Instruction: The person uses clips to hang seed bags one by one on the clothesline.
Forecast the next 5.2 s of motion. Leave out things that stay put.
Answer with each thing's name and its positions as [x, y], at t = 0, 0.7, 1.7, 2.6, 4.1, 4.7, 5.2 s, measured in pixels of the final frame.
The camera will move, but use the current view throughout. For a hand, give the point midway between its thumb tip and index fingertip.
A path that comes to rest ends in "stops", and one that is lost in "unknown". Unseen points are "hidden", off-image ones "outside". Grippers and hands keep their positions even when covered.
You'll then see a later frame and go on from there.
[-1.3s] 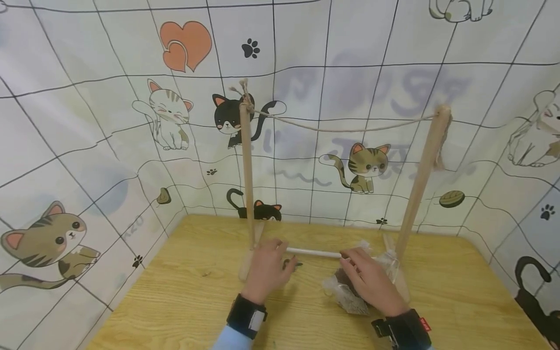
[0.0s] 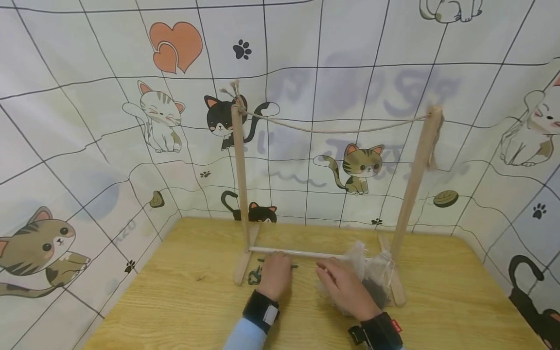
green plastic clip: [293, 265] [292, 263] [312, 258] [313, 261] [298, 261] [288, 252] [275, 225]
bag of pale seeds: [331, 298] [331, 298] [331, 298] [331, 298] [336, 300] [326, 294] [313, 257]
left hand: [292, 268] [294, 275] [319, 267] [315, 260] [298, 255] [287, 248] [276, 220]
right hand: [318, 267] [320, 265] [319, 262] [317, 265] [340, 291] [339, 278] [326, 243]

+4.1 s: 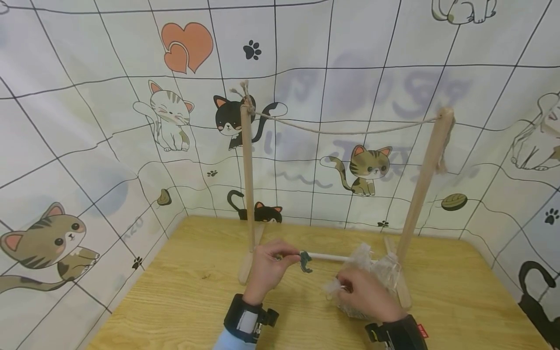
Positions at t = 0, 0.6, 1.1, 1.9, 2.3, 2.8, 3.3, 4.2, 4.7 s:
green plastic clip: [305, 262] [296, 251] [283, 224] [272, 163] [270, 128] [268, 109] [267, 117] [271, 123] [272, 128]
bag of pale seeds: [344, 301] [335, 294] [322, 255] [298, 211] [294, 191] [292, 172] [285, 158] [273, 157] [275, 163]
left hand: [305, 256] [294, 248] [283, 220] [272, 153] [271, 116] [268, 90] [270, 98] [277, 111] [278, 123]
right hand: [346, 293] [345, 279] [333, 244] [308, 195] [301, 174] [297, 151] [291, 134] [280, 135] [286, 143]

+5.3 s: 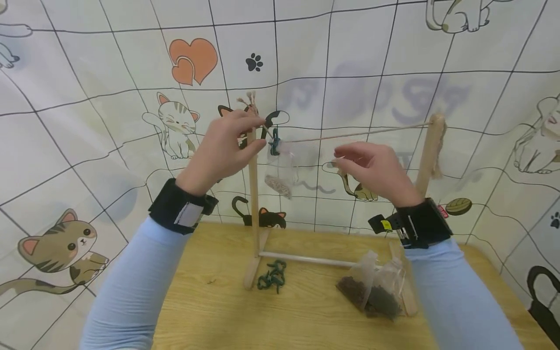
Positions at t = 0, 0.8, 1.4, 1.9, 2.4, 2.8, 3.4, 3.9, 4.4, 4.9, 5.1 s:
green plastic clip: [277, 280] [277, 280] [277, 280] [277, 280] [277, 280] [277, 277] [279, 276] [297, 277] [297, 272] [295, 268] [293, 269]
left hand: [269, 133] [268, 207] [274, 240] [279, 254] [279, 274] [279, 286] [280, 282] [295, 281] [297, 268] stops
right hand: [339, 157] [382, 209] [373, 244] [346, 259] [312, 268] [303, 272] [303, 272] [303, 279] [301, 274] [300, 271] [312, 268]

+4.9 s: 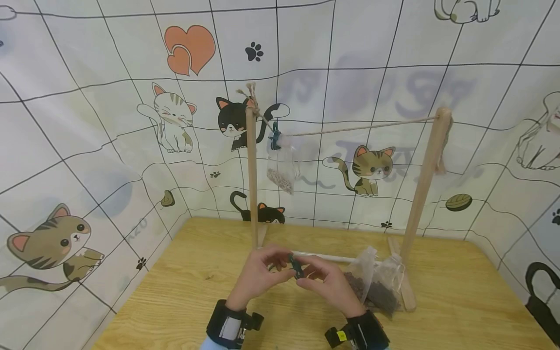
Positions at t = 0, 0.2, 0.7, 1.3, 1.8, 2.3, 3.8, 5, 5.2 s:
green plastic clip: [297, 266] [295, 268] [291, 266] [291, 269] [292, 272] [291, 255] [307, 129] [311, 133] [311, 133]
bag of brown seeds: [361, 276] [361, 276] [361, 276] [353, 279] [352, 281] [346, 275] [325, 184] [313, 165] [313, 166]
left hand: [298, 264] [297, 265] [293, 263] [291, 266] [292, 266] [291, 251] [308, 116] [319, 128] [318, 129]
right hand: [300, 268] [312, 264] [372, 254] [373, 264] [365, 267] [356, 260] [336, 167] [322, 143] [322, 144]

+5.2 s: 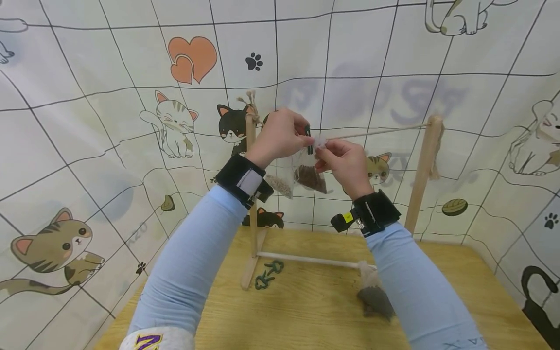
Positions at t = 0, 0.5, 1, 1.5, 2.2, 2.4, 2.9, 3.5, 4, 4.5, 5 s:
green plastic clip: [309, 139] [308, 152] stops
green plastic clip: [263, 280] [263, 280] [263, 280] [263, 280] [263, 280] [263, 280] [263, 280] [263, 280] [268, 276] [271, 268] [294, 260]
bag of brown seeds: [311, 170] [313, 178] stops
left hand: [316, 135] [310, 132] [285, 154] [276, 194] [281, 234] [280, 241] [275, 253] [271, 271] [267, 278] [274, 279] [299, 263]
right hand: [320, 149] [321, 159] [335, 165] [362, 193] [366, 242] [359, 252] [334, 263] [304, 271] [296, 277] [300, 275] [311, 268]

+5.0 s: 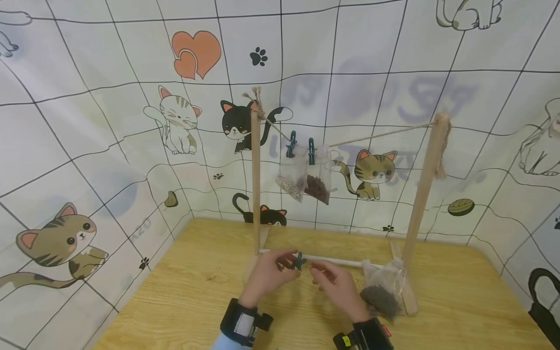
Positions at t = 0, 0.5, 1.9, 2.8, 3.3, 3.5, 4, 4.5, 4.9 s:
green plastic clip: [298, 261] [309, 263] [311, 268] [307, 266] [307, 266] [309, 265] [317, 259] [330, 231] [340, 188]
bag of black seeds: [382, 293] [382, 293] [382, 293] [382, 293] [381, 291] [381, 291] [378, 279] [372, 257] [372, 237]
left hand: [302, 261] [314, 264] [312, 268] [307, 268] [306, 267] [307, 267] [312, 260] [323, 231] [331, 186]
right hand: [314, 267] [314, 269] [316, 269] [407, 266] [399, 270] [392, 270] [377, 262] [371, 241] [369, 217]

